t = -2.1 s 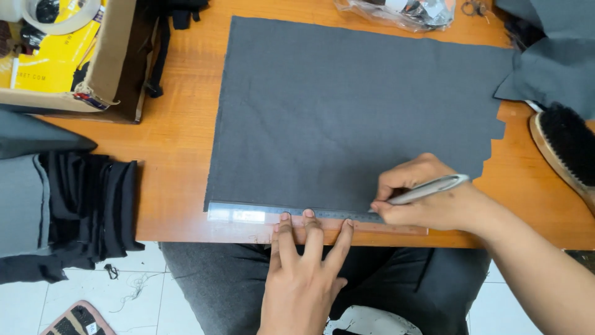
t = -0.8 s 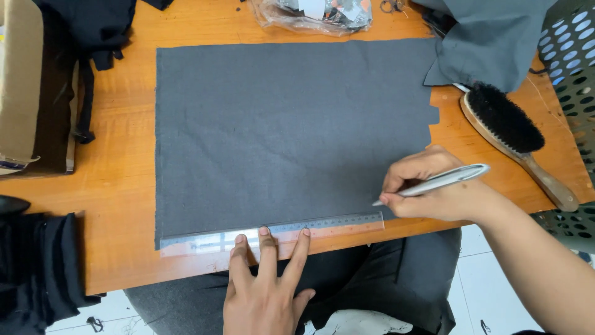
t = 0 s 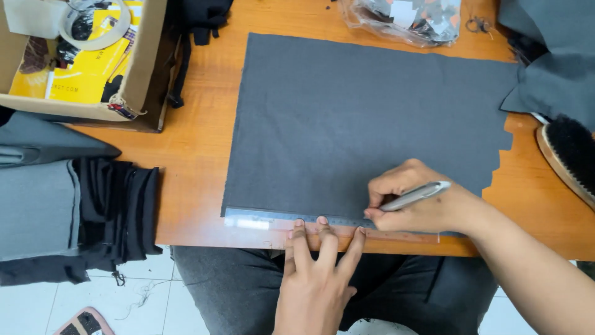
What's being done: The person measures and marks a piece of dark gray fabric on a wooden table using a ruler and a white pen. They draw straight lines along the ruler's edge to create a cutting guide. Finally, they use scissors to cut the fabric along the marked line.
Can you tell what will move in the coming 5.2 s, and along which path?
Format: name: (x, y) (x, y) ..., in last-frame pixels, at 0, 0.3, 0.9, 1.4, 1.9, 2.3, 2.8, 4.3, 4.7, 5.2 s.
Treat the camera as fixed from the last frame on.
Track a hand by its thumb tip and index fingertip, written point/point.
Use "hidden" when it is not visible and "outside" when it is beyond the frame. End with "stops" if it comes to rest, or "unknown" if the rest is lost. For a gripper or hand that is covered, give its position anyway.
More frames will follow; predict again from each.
silver-white pen: (409, 198) (332, 188) (246, 174) (241, 173) (351, 182) (470, 218) (478, 211) (559, 315) (510, 307) (481, 265)
clear plastic ruler: (331, 229) (329, 223) (325, 224) (322, 223) (332, 225) (326, 236) (342, 238) (518, 217) (489, 192) (463, 170)
flat dark gray fabric piece with a notched edge: (364, 136) (364, 136) (364, 136) (364, 136) (368, 140) (373, 142) (382, 143) (362, 152) (352, 148) (359, 155)
left hand: (351, 298)/(359, 230) (352, 299)/(359, 230) (344, 266)/(358, 233) (342, 270)/(359, 230) (341, 286)/(359, 231) (314, 260)/(295, 223) (238, 234)/(236, 200) (375, 286)/(371, 243) (366, 215)/(377, 173) (310, 191)/(306, 143)
right hand: (371, 216)/(385, 218) (306, 210)/(324, 213) (226, 203)/(245, 201) (221, 200)/(239, 201) (303, 199)/(308, 198) (431, 217)/(442, 201) (445, 202)/(458, 186) (528, 267)/(549, 294) (482, 267)/(505, 275) (469, 245)/(474, 242)

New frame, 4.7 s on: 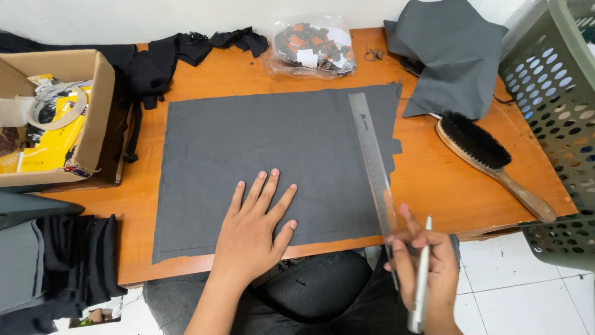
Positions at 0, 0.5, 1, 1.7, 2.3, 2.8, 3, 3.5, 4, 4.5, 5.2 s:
silver-white pen: (422, 274) (403, 247) (406, 237) (372, 250) (374, 237) (374, 224) (373, 224) (410, 255) (355, 287) (351, 208) (355, 228)
clear plastic ruler: (376, 181) (363, 169) (311, 195) (266, 220) (271, 214) (267, 209) (266, 211) (305, 221) (314, 261) (339, 200) (336, 206)
flat dark gray fabric piece with a notched edge: (277, 169) (290, 174) (293, 155) (265, 146) stops
left hand: (294, 221)/(296, 185) (245, 210)/(236, 171) (180, 166)/(174, 135) (239, 219)/(244, 206) (234, 217)/(236, 206) (230, 215)/(231, 206) (228, 214)/(230, 207) (213, 206)/(218, 212) (310, 186)/(317, 191) (245, 204)/(246, 174) (262, 221)/(268, 202)
right hand: (397, 246)/(413, 248) (391, 231)/(394, 228) (381, 224)/(390, 228) (346, 236)/(343, 238) (351, 230)/(360, 231) (352, 213)/(365, 208) (351, 212)/(366, 213) (385, 253)/(411, 237) (323, 290)/(337, 278) (328, 195)/(327, 187) (333, 210)/(335, 214)

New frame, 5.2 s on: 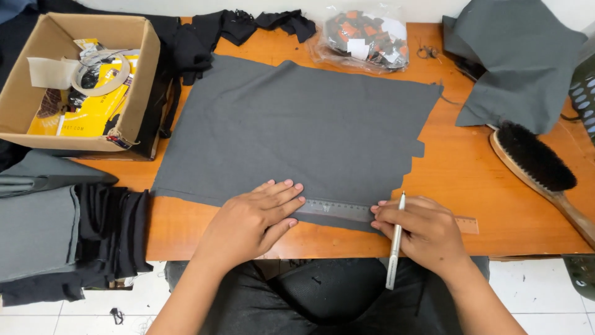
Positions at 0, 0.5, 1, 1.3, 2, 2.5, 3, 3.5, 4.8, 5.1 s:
silver-white pen: (397, 240) (394, 237) (397, 239) (397, 237) (396, 240) (409, 226) (406, 224) (408, 228) (416, 225) (400, 218)
clear plastic ruler: (381, 215) (384, 215) (385, 214) (385, 214) (386, 214) (388, 214) (389, 215) (397, 215) (389, 220) (384, 220)
left hand: (297, 220)/(304, 200) (296, 216)/(305, 191) (297, 216)/(306, 192) (294, 215)/(305, 190) (295, 213)/(306, 191) (298, 213)/(308, 190) (305, 216)/(308, 192) (342, 198)/(344, 191) (340, 199)/(350, 209) (338, 202)/(347, 210)
right hand: (374, 218)/(376, 222) (373, 215)/(376, 216) (376, 216)/(377, 219) (374, 220)/(380, 216) (376, 219)/(383, 222) (387, 216)/(397, 210) (386, 216)/(400, 214) (381, 215)/(397, 218) (369, 220)/(363, 216) (356, 218)/(365, 221)

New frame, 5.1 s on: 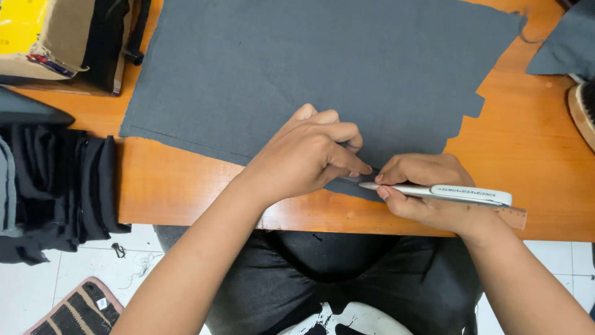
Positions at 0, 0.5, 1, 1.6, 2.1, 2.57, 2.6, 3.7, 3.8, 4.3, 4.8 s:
silver-white pen: (437, 192) (444, 204) (460, 198) (464, 187) (463, 190) (400, 172) (402, 172) (501, 221) (506, 215) (513, 285) (470, 207)
clear plastic ruler: (416, 193) (416, 192) (414, 191) (415, 191) (416, 192) (416, 190) (416, 190) (484, 143) (499, 148) (499, 195) (476, 129)
flat dark gray fabric piece with a notched edge: (316, 74) (316, 74) (316, 74) (316, 74) (316, 74) (316, 74) (316, 74) (314, 78) (314, 80) (307, 121) (311, 123)
left hand: (358, 164)/(368, 175) (360, 161)/(369, 176) (358, 160)/(369, 176) (357, 161)/(369, 175) (360, 163)/(369, 175) (358, 170)/(359, 175) (358, 170)/(359, 175) (324, 127)/(341, 82) (328, 128)/(340, 84) (342, 158)/(321, 99) (356, 158)/(330, 101)
right hand: (379, 186)/(388, 190) (387, 190)/(395, 200) (404, 193)/(418, 204) (410, 192)/(436, 200) (407, 190)/(440, 200) (362, 177)/(386, 185) (362, 177)/(385, 184) (498, 214)/(504, 202) (495, 203)/(510, 203) (494, 278)/(520, 281) (442, 202)/(473, 199)

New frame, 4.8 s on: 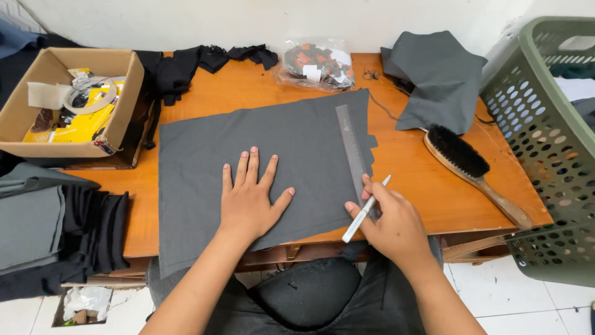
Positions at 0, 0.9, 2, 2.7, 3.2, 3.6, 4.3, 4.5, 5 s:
silver-white pen: (366, 208) (373, 208) (381, 200) (389, 218) (393, 222) (381, 225) (476, 262) (450, 262) (435, 258)
clear plastic ruler: (354, 160) (342, 153) (336, 152) (336, 150) (337, 150) (338, 147) (372, 177) (368, 190) (361, 185)
left hand: (293, 190)/(274, 159) (345, 167)/(346, 141) (335, 172)/(336, 142) (334, 171)/(337, 143) (336, 172)/(338, 144) (338, 169)/(338, 142) (327, 140)/(328, 133) (321, 143)/(322, 140) (320, 143)/(316, 139)
right hand: (349, 208)/(367, 203) (355, 204)/(367, 199) (356, 211)/(375, 195) (358, 220)/(381, 216) (362, 219)/(383, 220) (345, 226)/(373, 220) (444, 232)/(471, 240) (419, 240)/(439, 248) (409, 235)/(429, 245)

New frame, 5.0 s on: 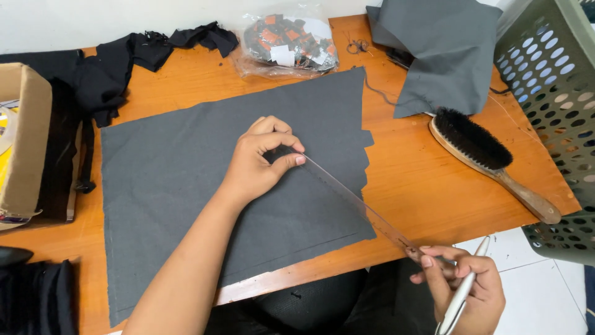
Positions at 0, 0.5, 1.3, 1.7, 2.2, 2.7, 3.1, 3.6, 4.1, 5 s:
silver-white pen: (463, 290) (441, 240) (378, 209) (403, 280) (389, 278) (394, 281) stops
clear plastic ruler: (364, 207) (386, 105) (337, 170) (338, 162) (332, 154) (335, 154) (336, 153) (333, 153) stops
left hand: (306, 157)/(302, 154) (326, 157)/(316, 169) (339, 177)/(333, 137) (333, 167)/(320, 127) (334, 173)/(329, 128) (347, 190)/(332, 130) (351, 200)/(331, 128) (346, 206)/(328, 127) (346, 204)/(327, 128) (343, 201)/(326, 127)
right hand: (428, 259)/(454, 274) (416, 208)/(430, 220) (354, 197)/(375, 199) (373, 259)/(396, 276) (364, 263)/(373, 267) (375, 261)/(380, 262) (378, 266)/(385, 266) stops

